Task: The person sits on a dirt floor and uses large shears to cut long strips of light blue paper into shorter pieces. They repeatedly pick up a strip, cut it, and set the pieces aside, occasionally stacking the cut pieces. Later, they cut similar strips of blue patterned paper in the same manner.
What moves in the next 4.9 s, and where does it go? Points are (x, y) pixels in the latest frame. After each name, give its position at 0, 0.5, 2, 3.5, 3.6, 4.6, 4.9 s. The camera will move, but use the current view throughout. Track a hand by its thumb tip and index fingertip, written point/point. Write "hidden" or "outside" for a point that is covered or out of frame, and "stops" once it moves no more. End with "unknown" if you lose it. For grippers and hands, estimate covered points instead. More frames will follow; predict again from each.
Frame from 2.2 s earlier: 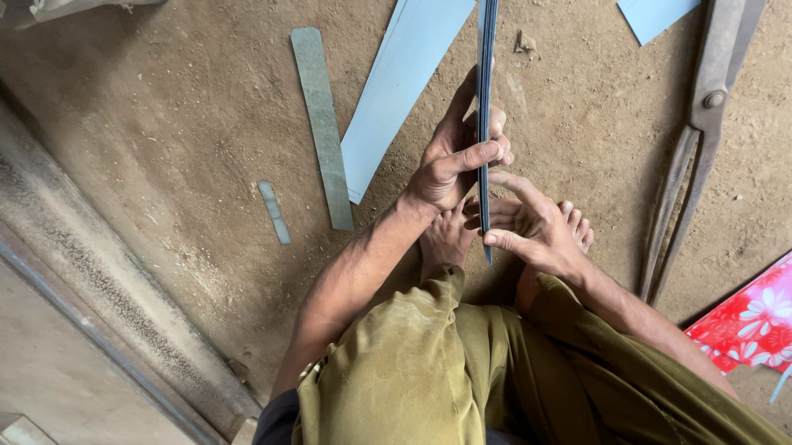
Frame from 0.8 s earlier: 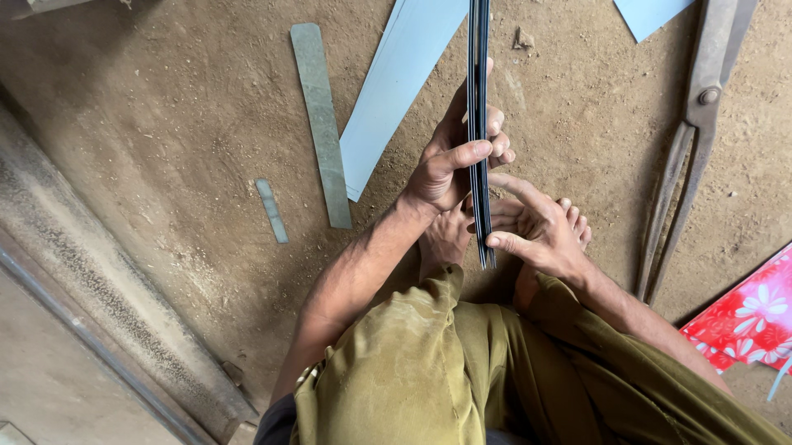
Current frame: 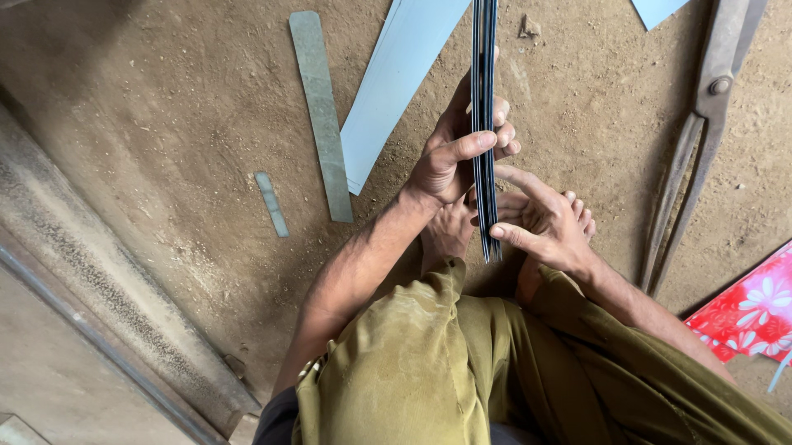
stack of narrow blue patterned strips: (484, 111) (478, 119) outside (483, 106) (486, 106) (499, 102) (498, 104)
left hand: (490, 142)/(489, 57) (486, 141)/(488, 62) (435, 146)/(431, 62) (481, 139)/(485, 68) (484, 137)/(485, 63) stops
right hand: (494, 230)/(492, 167) (497, 226)/(496, 165) (466, 229)/(463, 169) (503, 215)/(500, 159) (505, 214)/(509, 154) (489, 213)/(498, 159) (485, 220)/(497, 159)

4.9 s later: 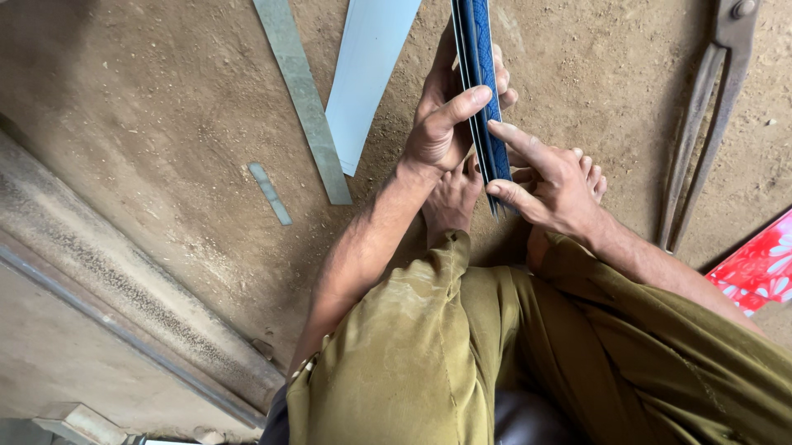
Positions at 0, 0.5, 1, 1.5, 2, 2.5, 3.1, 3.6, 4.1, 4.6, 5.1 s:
stack of narrow blue patterned strips: (478, 72) (465, 63) (222, 38) (210, 37) (207, 13) (207, 13) (207, 13) (238, 30) (242, 34) stops
long grey-green template strip: (306, 96) (306, 96) (306, 96) (306, 96) (293, 61) (303, 68) (378, 132) stops
stack of wide light blue strips with patterned reverse: (372, 49) (372, 49) (372, 49) (372, 49) (382, 34) outside outside outside outside outside outside
left hand: (486, 99)/(473, 10) (485, 101)/(465, 2) (286, 63)/(226, 2) (286, 76)/(213, 32) (326, 96)/(276, 77) (310, 77)/(295, 70) (300, 93)/(260, 76) (278, 90)/(240, 73) (253, 91)/(243, 86) (276, 78)/(240, 63) (439, 12)/outside
right hand: (491, 189)/(498, 123) (487, 184)/(503, 101) (581, 134)/(599, 95) (510, 96)/(508, 49) (432, 17)/outside outside outside outside outside outside (543, 4)/outside

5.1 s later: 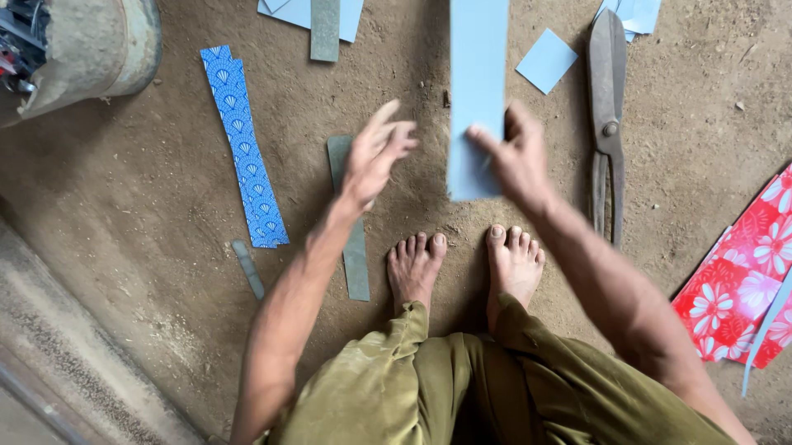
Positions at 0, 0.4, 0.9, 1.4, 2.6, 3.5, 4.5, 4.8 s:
stack of wide light blue strips with patterned reverse: (478, 80) (459, 112) (544, 71) (557, 71) (550, 75) (568, 81) (542, 17) (567, 1)
narrow blue patterned strip: hidden hidden hidden hidden (402, 148) (428, 152) (418, 162) (413, 163)
left hand: (397, 131)/(395, 112) (450, 95)/(458, 98) (341, 97)/(315, 67) (264, 173)/(236, 160) (414, 181)/(389, 144) (432, 193)/(406, 148) (423, 191)/(403, 151) (414, 189)/(391, 148)
right hand: (471, 129)/(482, 116) (515, 133)/(537, 94) (546, 91)/(566, 65) (588, 270)/(641, 246) (552, 148)/(594, 111) (589, 96)/(598, 92) (530, 108)/(596, 58) (599, 67)/(595, 65)

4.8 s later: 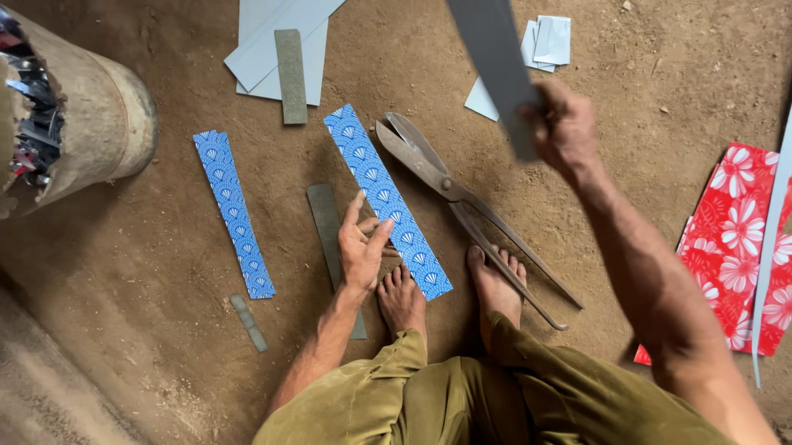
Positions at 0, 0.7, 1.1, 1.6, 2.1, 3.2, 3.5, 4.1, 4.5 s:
stack of wide light blue strips with patterned reverse: (493, 49) (517, 105) (522, 106) (530, 112) (527, 129) stops
large metal shears: (453, 192) (453, 192) (453, 192) (453, 192) (453, 192) (453, 192) (453, 192) (467, 197) (474, 199)
narrow blue patterned strip: (386, 201) (384, 204) (390, 201) (390, 194) (407, 179) (407, 184) (408, 173) hidden hidden
wide blue patterned strip with pale reverse: hidden hidden hidden hidden (475, 136) (424, 179) (425, 168) hidden hidden
left hand: (390, 224)/(365, 191) (386, 228)/(364, 195) (393, 224)/(370, 190) (396, 221)/(373, 186) (414, 214)/(386, 175) (427, 224)/(388, 190) (421, 216)/(384, 177) unknown
right hand: (532, 96)/(528, 96) (560, 42)/(565, 22) (492, 150)/(542, 108) (534, 148)/(568, 122) (503, 177)/(501, 169) (459, 277)/(446, 217) (472, 274)/(475, 220) (553, 329)/(572, 319) (548, 359)/(550, 336)

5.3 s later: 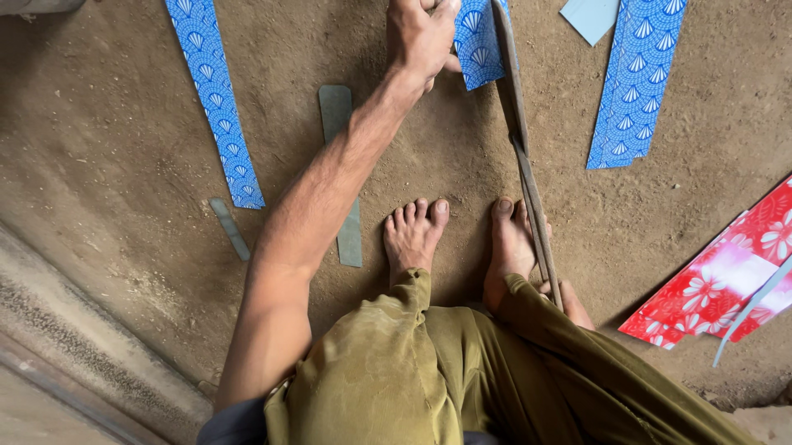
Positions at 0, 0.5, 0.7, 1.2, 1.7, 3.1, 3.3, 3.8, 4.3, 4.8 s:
stack of wide light blue strips with patterned reverse: (637, 72) (637, 72) (637, 72) (637, 72) (637, 72) (637, 72) (637, 72) (637, 72) (637, 72) outside
narrow blue patterned strip: (475, 40) (415, 2) (463, 56) (507, 97) (510, 118) (459, 100) (460, 98) (462, 105) (458, 105) (414, 77)
wide blue patterned strip with pale reverse: (494, 37) outside (491, 56) (557, 88) (561, 72) (484, 97) (486, 95) (488, 102) (485, 99) (436, 68)
left hand: outside/(447, 23) outside (452, 99)/(416, 9) (486, 151)/(482, 87) (486, 181)/(488, 108) (457, 161)/(432, 106) (463, 160)/(435, 106) (463, 172)/(439, 119) (463, 171)/(435, 117) (425, 156)/(398, 91)
right hand: (541, 301)/(542, 292) (545, 281)/(549, 262) (568, 231)/(583, 195) (558, 138)/(563, 123) (535, 162)/(526, 160) (481, 242)/(481, 177) (480, 242)/(492, 168) (479, 243)/(494, 167) (476, 248)/(487, 175) (626, 45)/outside

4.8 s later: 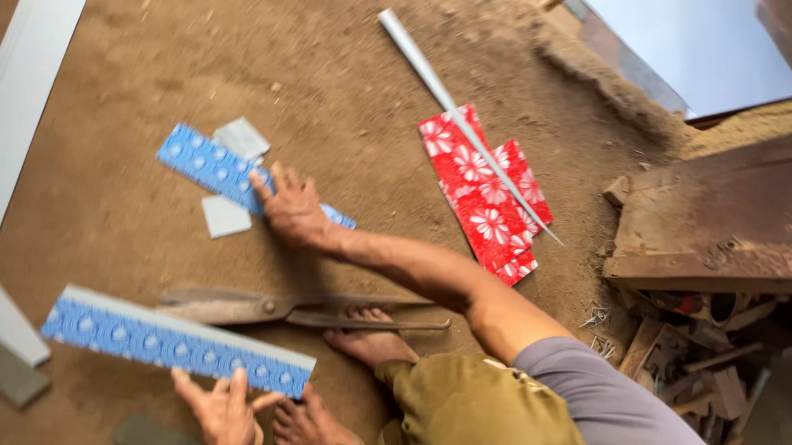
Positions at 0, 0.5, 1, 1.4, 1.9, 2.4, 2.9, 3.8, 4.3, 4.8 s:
stack of wide light blue strips with patterned reverse: (247, 182) (247, 198) (248, 199) (271, 191) stops
narrow blue patterned strip: (176, 347) (176, 351) (171, 368) (157, 350) (181, 339) (195, 332) (212, 324) (222, 338) (226, 334) (200, 324)
wide blue patterned strip with pale reverse: (186, 326) (187, 332) (172, 356) (164, 330) (187, 322) (199, 313) (225, 304) (227, 317) (232, 314) (208, 302)
left hand: (239, 374)/(178, 364) (223, 368)/(158, 364) (217, 365)/(154, 360) (218, 369)/(153, 363) (246, 366)/(193, 360) (271, 357)/(221, 346) (268, 339)/(210, 338) (260, 347)/(200, 342) (261, 343)/(210, 346) (243, 337)/(175, 331)
right hand: (275, 203)/(254, 166) (249, 196)/(240, 194) (258, 205)/(239, 216) (298, 393)/(237, 334) (316, 375)/(270, 362) (323, 356)/(274, 339) (318, 366)/(271, 317) (307, 351)/(312, 335) (308, 353)/(320, 335) (323, 334)/(316, 314)

